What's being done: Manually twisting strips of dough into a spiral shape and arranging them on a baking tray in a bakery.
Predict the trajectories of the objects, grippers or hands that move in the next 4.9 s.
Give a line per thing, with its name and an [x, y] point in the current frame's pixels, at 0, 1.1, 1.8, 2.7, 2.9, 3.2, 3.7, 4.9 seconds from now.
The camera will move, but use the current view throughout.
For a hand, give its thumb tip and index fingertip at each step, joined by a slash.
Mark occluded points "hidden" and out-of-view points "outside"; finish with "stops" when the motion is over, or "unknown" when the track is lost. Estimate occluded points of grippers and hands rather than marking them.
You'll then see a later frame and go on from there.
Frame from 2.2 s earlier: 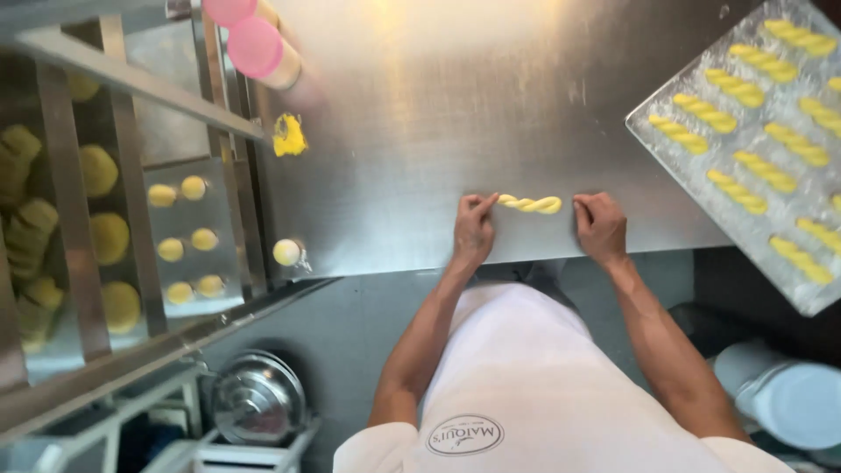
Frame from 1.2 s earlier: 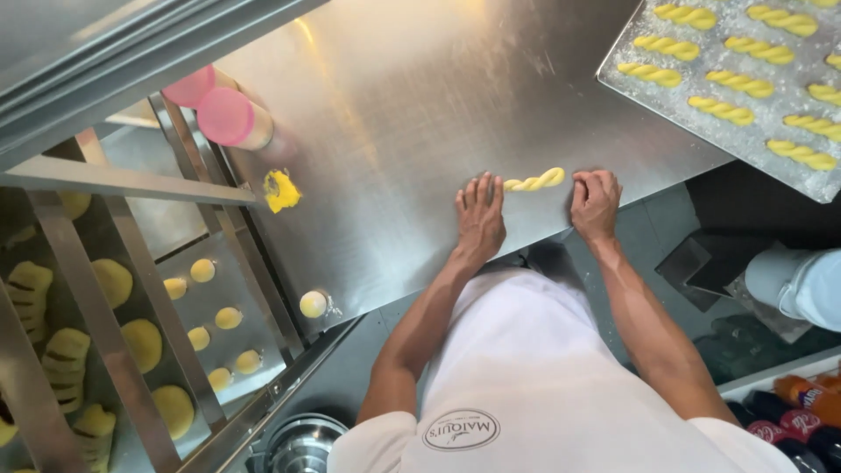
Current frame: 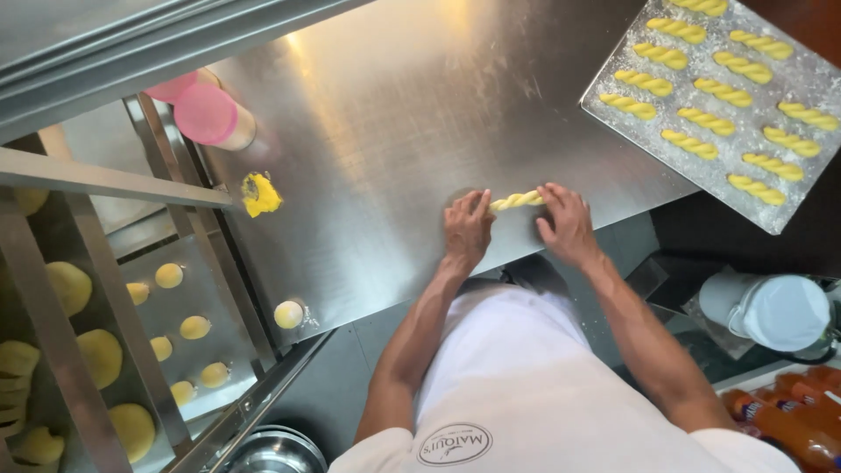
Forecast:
twisted yellow dough strip: [516, 201] [505, 158] [514, 177] [519, 187] [514, 186] [531, 181] [528, 178] [533, 171]
left hand: [493, 215]/[490, 198] [479, 164]/[466, 153] [494, 193]/[495, 180] [511, 194]/[514, 190] [512, 195]/[515, 194] [504, 190]/[509, 185] [504, 179]/[504, 164] [506, 182]/[508, 171]
right hand: [538, 222]/[536, 192] [506, 125]/[489, 113] [533, 177]/[525, 165] [521, 184]/[520, 179] [516, 178]/[519, 172] [551, 194]/[547, 177] [548, 194]/[548, 161] [558, 191]/[558, 161]

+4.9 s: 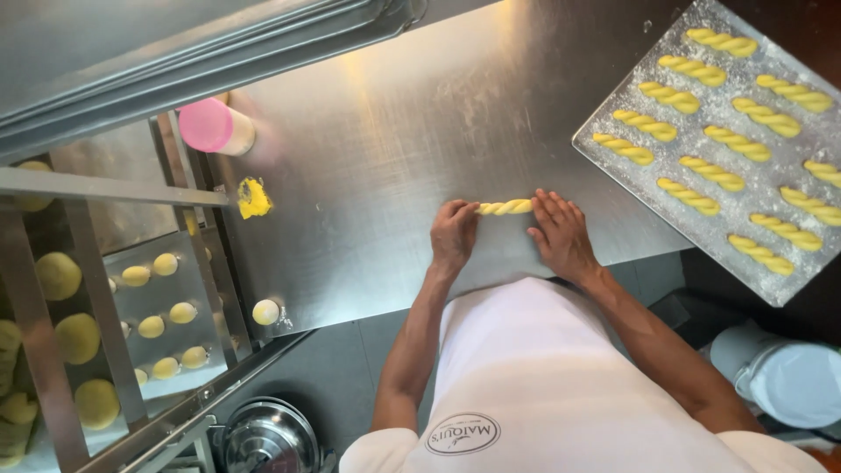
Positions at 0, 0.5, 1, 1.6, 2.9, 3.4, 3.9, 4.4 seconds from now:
twisted yellow dough strip: [505, 208] [500, 191] [501, 193] [506, 209] outside outside outside outside
left hand: [477, 215]/[478, 205] [470, 204]/[472, 196] [478, 207]/[474, 180] [477, 215]/[484, 209] outside outside [838, 142]/outside [798, 170]/[810, 156]
right hand: [528, 231]/[531, 201] [505, 212]/[516, 165] [517, 209]/[522, 164] [527, 218]/[527, 205] outside outside outside outside

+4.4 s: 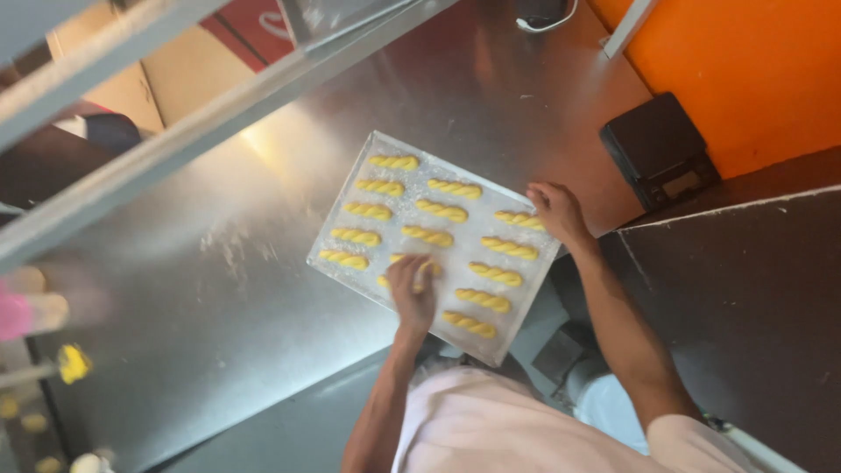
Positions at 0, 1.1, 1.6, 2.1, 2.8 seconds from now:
twisted yellow dough strip: [520, 219] [525, 210] [530, 217] [503, 205] [498, 164]
floured metal baking tray of dough twists: [434, 244] [436, 228] [440, 232] [428, 243] [420, 195]
left hand: [429, 267]/[427, 257] [428, 326]/[444, 320] [434, 325]/[443, 315] [439, 323]/[450, 313] [433, 266]/[445, 259]
right hand: [530, 190]/[529, 186] [505, 174]/[512, 187] [501, 190]/[518, 188] [466, 177]/[487, 183] [458, 138]/[483, 142]

